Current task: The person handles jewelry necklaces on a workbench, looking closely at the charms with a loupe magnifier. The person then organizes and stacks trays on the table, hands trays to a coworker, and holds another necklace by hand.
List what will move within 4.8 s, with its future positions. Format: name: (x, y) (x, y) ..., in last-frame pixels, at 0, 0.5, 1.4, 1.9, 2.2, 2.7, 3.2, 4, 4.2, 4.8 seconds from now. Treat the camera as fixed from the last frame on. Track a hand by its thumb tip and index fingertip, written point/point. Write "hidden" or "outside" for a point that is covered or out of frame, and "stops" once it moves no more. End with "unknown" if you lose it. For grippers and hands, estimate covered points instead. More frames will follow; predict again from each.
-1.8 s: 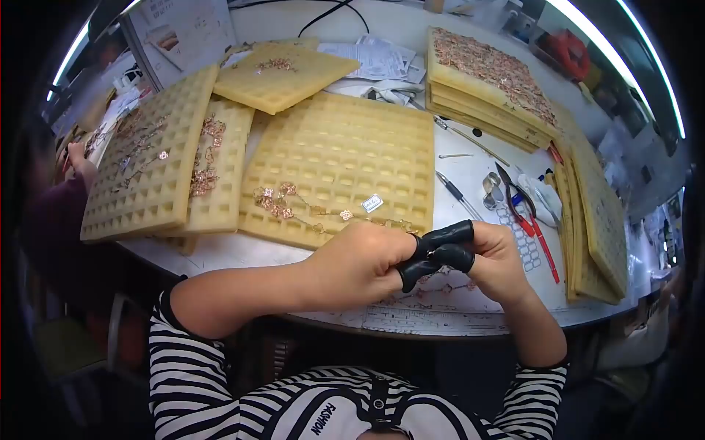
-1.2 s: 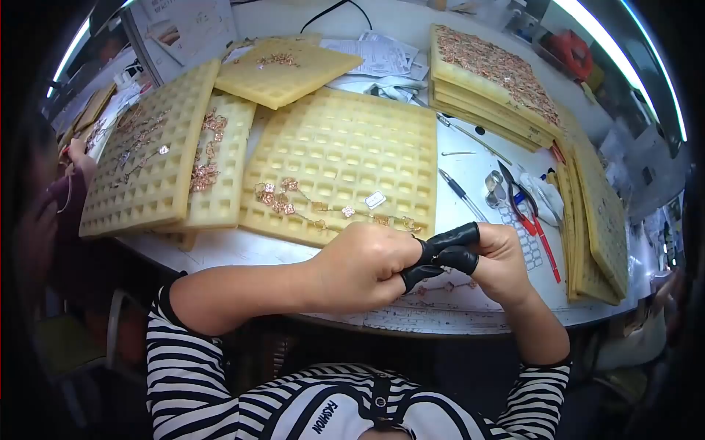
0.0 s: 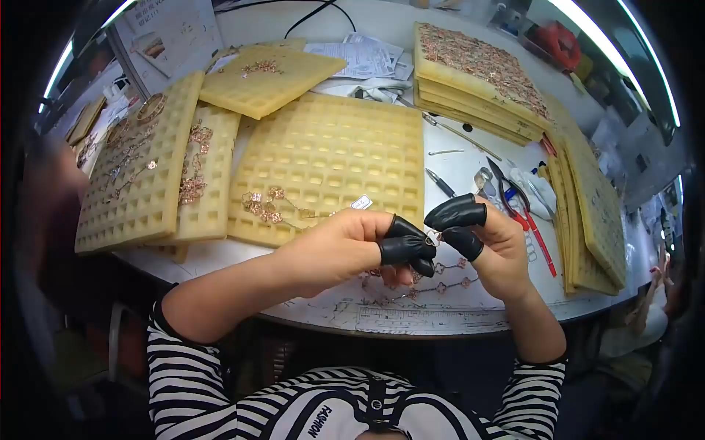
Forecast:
rose-gold clover charm necklace: (431, 240) (427, 238) (427, 232) (416, 213) (416, 207) (416, 229) (430, 218) (428, 229) (429, 227) (450, 197)
left hand: (413, 249)/(424, 252) (412, 247)/(425, 245) (415, 248)/(425, 239) (413, 232)/(411, 205) (415, 231)/(433, 194) (414, 228)/(432, 217) (415, 241)/(437, 226) (408, 220)/(438, 231) (403, 204)/(433, 230) (391, 210)/(408, 212)
right hand: (447, 238)/(439, 224) (439, 238)/(429, 222) (463, 210)/(457, 196) (453, 180)/(445, 166) (445, 170)/(438, 160) (467, 145)/(453, 146) (483, 129)/(465, 138) (498, 131)/(478, 123) (501, 131)/(482, 122) (542, 164)/(531, 168)

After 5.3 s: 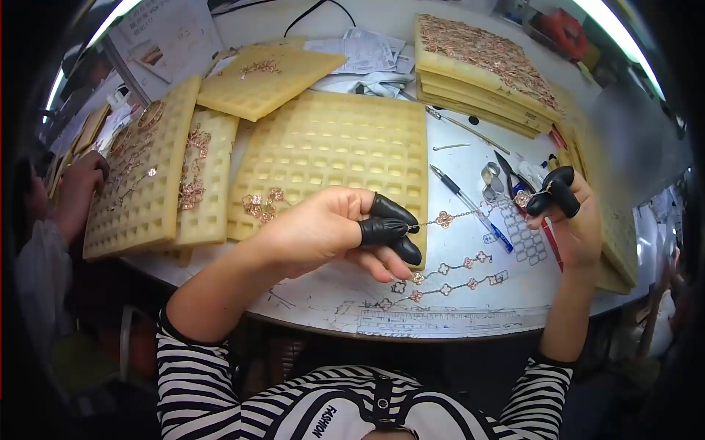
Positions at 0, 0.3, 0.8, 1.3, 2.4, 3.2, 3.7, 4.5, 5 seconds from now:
rose-gold clover charm necklace: (463, 214) (467, 216) (450, 203) (445, 209) (448, 208) (422, 259) (406, 269) (403, 282) (399, 288)
left hand: (396, 227)/(409, 226) (399, 229)/(397, 236) (350, 214)/(370, 208) (352, 215)/(351, 209) (362, 210)/(357, 206) (353, 260)/(376, 233) (404, 246)/(412, 246) (409, 249)/(415, 251) (410, 248)/(411, 257)
right hand: (558, 179)/(549, 184) (564, 183)/(556, 187) (541, 211)/(540, 206) (539, 213)/(539, 204) (544, 223)/(547, 213) (476, 240)/(474, 228) (446, 245)/(443, 232) (444, 251)/(443, 237) (446, 249)/(443, 244)

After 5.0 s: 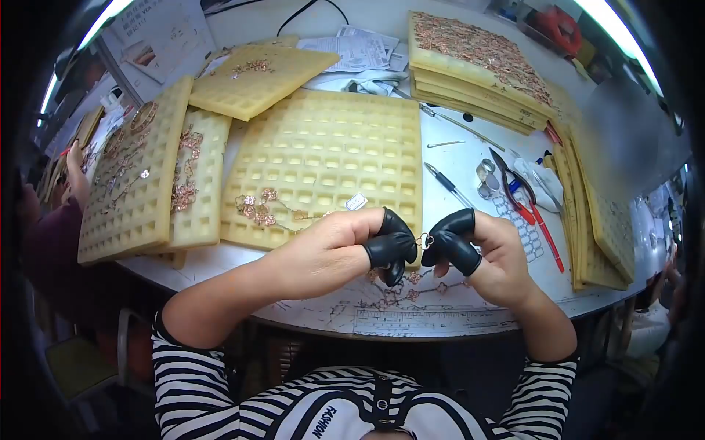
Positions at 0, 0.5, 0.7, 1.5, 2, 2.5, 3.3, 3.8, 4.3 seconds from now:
metal loupe magnifier: (487, 177) (487, 177) (487, 177) (487, 177) (487, 177) (487, 177) (454, 226) (429, 264) (429, 265)
left hand: (405, 247)/(406, 256) (402, 242)/(406, 254) (402, 240)/(408, 252) (404, 242)/(408, 256) (404, 242)/(409, 256) (402, 238)/(408, 242) (395, 239)/(408, 240) (402, 251)/(413, 244) (401, 242)/(412, 247)
right hand: (442, 247)/(438, 242) (441, 238)/(437, 245) (441, 239)/(437, 244) (437, 236)/(433, 241) (435, 236)/(432, 241) (440, 234)/(434, 231) (471, 234)/(473, 216) (450, 268)/(457, 248) (450, 271)/(458, 251)

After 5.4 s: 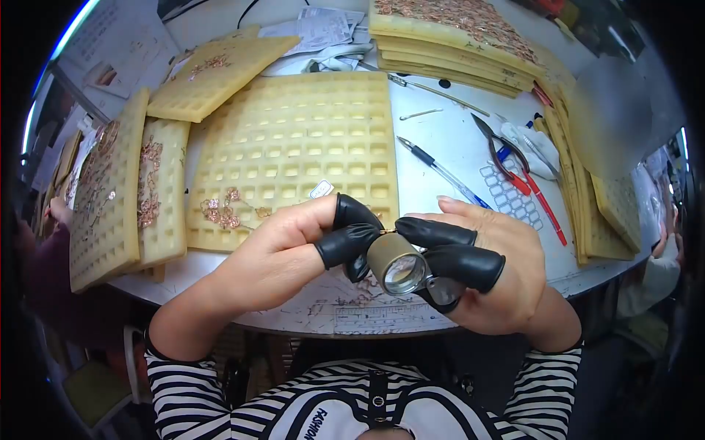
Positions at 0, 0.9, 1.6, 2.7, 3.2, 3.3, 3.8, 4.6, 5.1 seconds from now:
rose-gold clover charm necklace: (363, 289) (368, 288) (367, 287) (343, 281) (405, 216) (421, 228) (441, 258) (440, 262) (447, 261)
metal loupe magnifier: (399, 265) (396, 267) (402, 260) hidden (472, 150) stops
left hand: (365, 243)/(377, 238) (361, 242)/(374, 238) (360, 243)/(373, 238) (343, 215)/(360, 211) (359, 240)/(378, 224) (366, 253)/(382, 240) (371, 291)/(377, 283) (372, 292)/(376, 284) (367, 295)/(373, 288)
right hand: (423, 269)/(434, 244) (420, 275)/(433, 245) (428, 258)/(432, 233) (371, 210)/(368, 188) (517, 170)/(507, 154) (509, 204)/(503, 187) (496, 249)/(490, 237) (502, 247)/(501, 226) (504, 261)/(501, 252)

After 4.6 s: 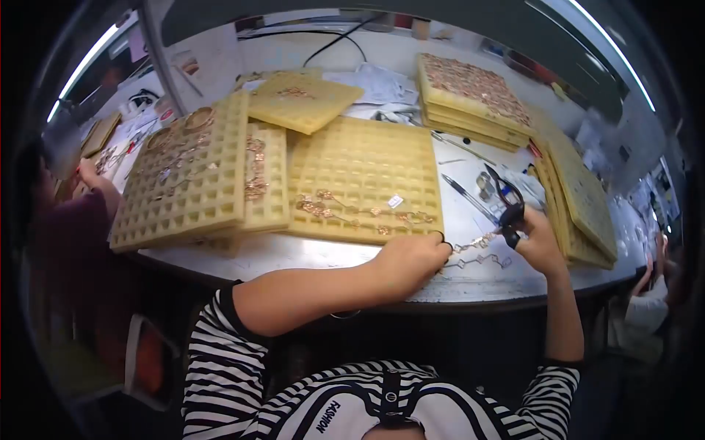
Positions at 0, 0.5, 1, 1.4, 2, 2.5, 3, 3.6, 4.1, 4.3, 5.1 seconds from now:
rose-gold clover charm necklace: (473, 244) (476, 246) (472, 247) (463, 249) (469, 229) (399, 252) (206, 205) (194, 232) (194, 255) (196, 256) (202, 342)
left hand: (432, 263)/(434, 258) (428, 266)/(432, 261) (424, 264)/(428, 256) (423, 260)/(424, 254) (428, 233)/(425, 227) (345, 288)/(344, 278) (169, 230)/(167, 217) (149, 260)/(149, 252) (147, 282)/(146, 270) (148, 281)/(147, 272) (143, 368)/(163, 366)
right hand: (508, 238)/(506, 224) (509, 251)/(507, 244) (505, 251)/(505, 249) (502, 251)/(504, 249) (519, 222)/(513, 219) (459, 221)/(455, 212) (263, 200)/(259, 184) (247, 216)/(245, 208) (253, 238)/(263, 230) (255, 239)/(260, 232) (291, 283)/(270, 284)

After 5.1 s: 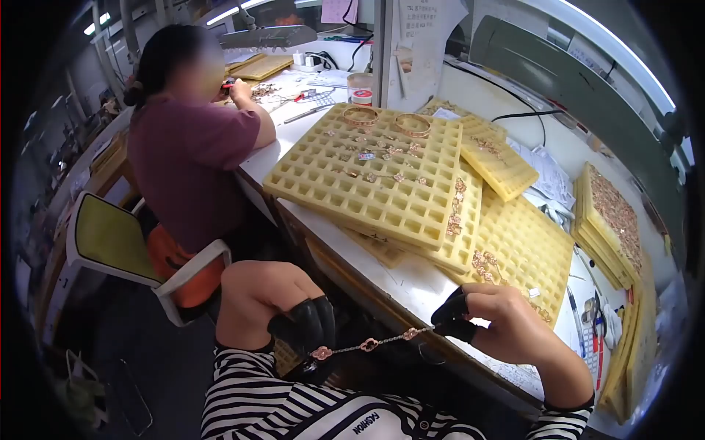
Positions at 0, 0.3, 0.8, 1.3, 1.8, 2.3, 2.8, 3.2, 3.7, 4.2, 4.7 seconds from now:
rose-gold clover charm necklace: (372, 344) (382, 352) (426, 273) (469, 332) (493, 322) (479, 316) (471, 315) (484, 328) (543, 333) (566, 326) (557, 326)
rose-gold clover charm necklace: (384, 177) (384, 177) (384, 177) (384, 177) (400, 174) (384, 158) (371, 129) (389, 171) hidden hidden hidden
clover charm necklace with tag: (536, 352) (536, 352) (536, 352) (536, 352) (536, 352) (536, 352) (536, 352) (536, 352) (536, 352) (536, 352) (556, 344)
left hand: (290, 344)/(314, 350) (303, 339)/(323, 334) (365, 264)/(366, 255) (353, 183)/(355, 175) (381, 169)/(386, 164) (379, 131)/(387, 132) (347, 100)/(360, 95) (379, 148)/(396, 139) (553, 333)/(546, 340) (582, 310)/(574, 327) (586, 318)/(585, 326)
right hand: (466, 327)/(453, 320) (473, 347)/(467, 339) (470, 277)/(464, 267) (481, 316)/(474, 302) (511, 310)/(507, 299) (511, 316)/(508, 306) (511, 317)/(506, 308) (522, 315)/(518, 304) (581, 321)/(578, 303) (581, 365)/(581, 359) (591, 349)/(595, 341)

